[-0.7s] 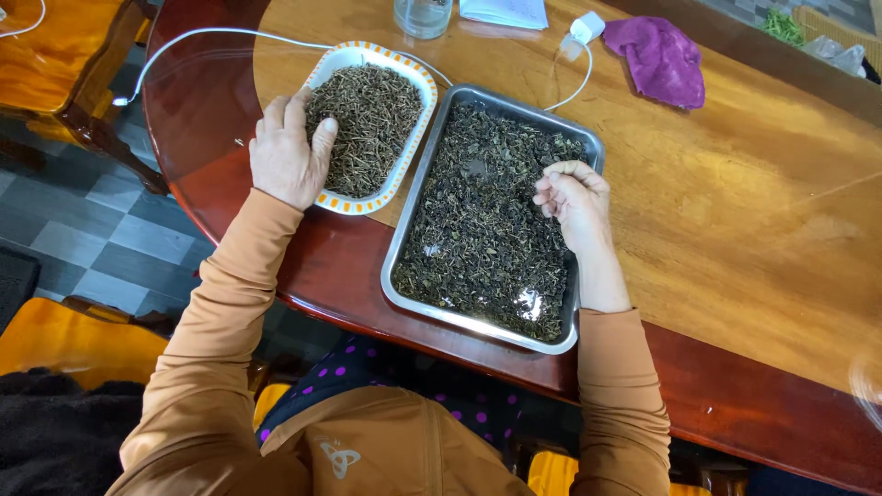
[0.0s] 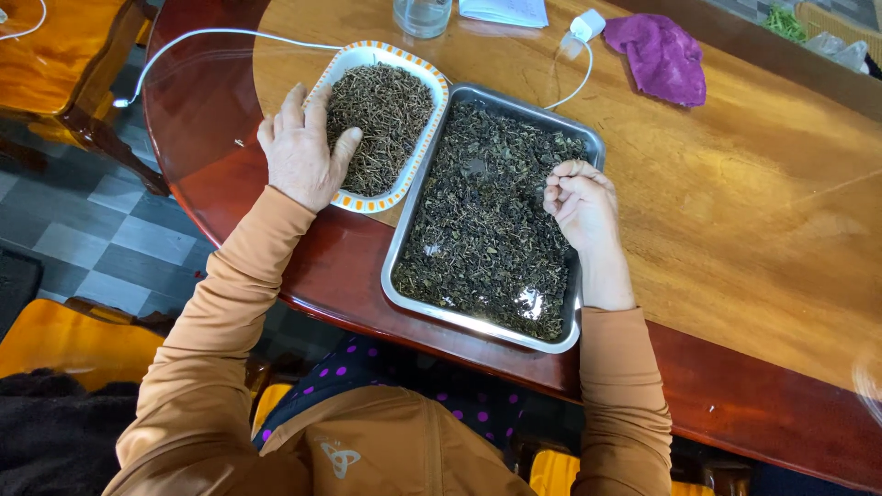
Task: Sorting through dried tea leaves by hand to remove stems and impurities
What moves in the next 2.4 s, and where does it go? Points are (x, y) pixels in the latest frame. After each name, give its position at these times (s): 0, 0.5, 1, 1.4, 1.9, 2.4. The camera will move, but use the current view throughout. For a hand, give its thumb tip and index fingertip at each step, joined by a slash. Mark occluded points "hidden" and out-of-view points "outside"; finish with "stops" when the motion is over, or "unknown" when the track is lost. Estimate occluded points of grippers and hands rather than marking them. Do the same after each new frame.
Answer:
left hand: (360, 131)/(328, 88) (475, 160)/(472, 159) (490, 174)/(483, 173) (494, 212)/(495, 191) (492, 180)/(495, 172) (493, 196)/(495, 193)
right hand: (558, 185)/(561, 173) (559, 177)/(553, 168) (539, 177)/(535, 173) (512, 193)/(507, 184) (494, 244)/(484, 232) (516, 200)/(525, 203)

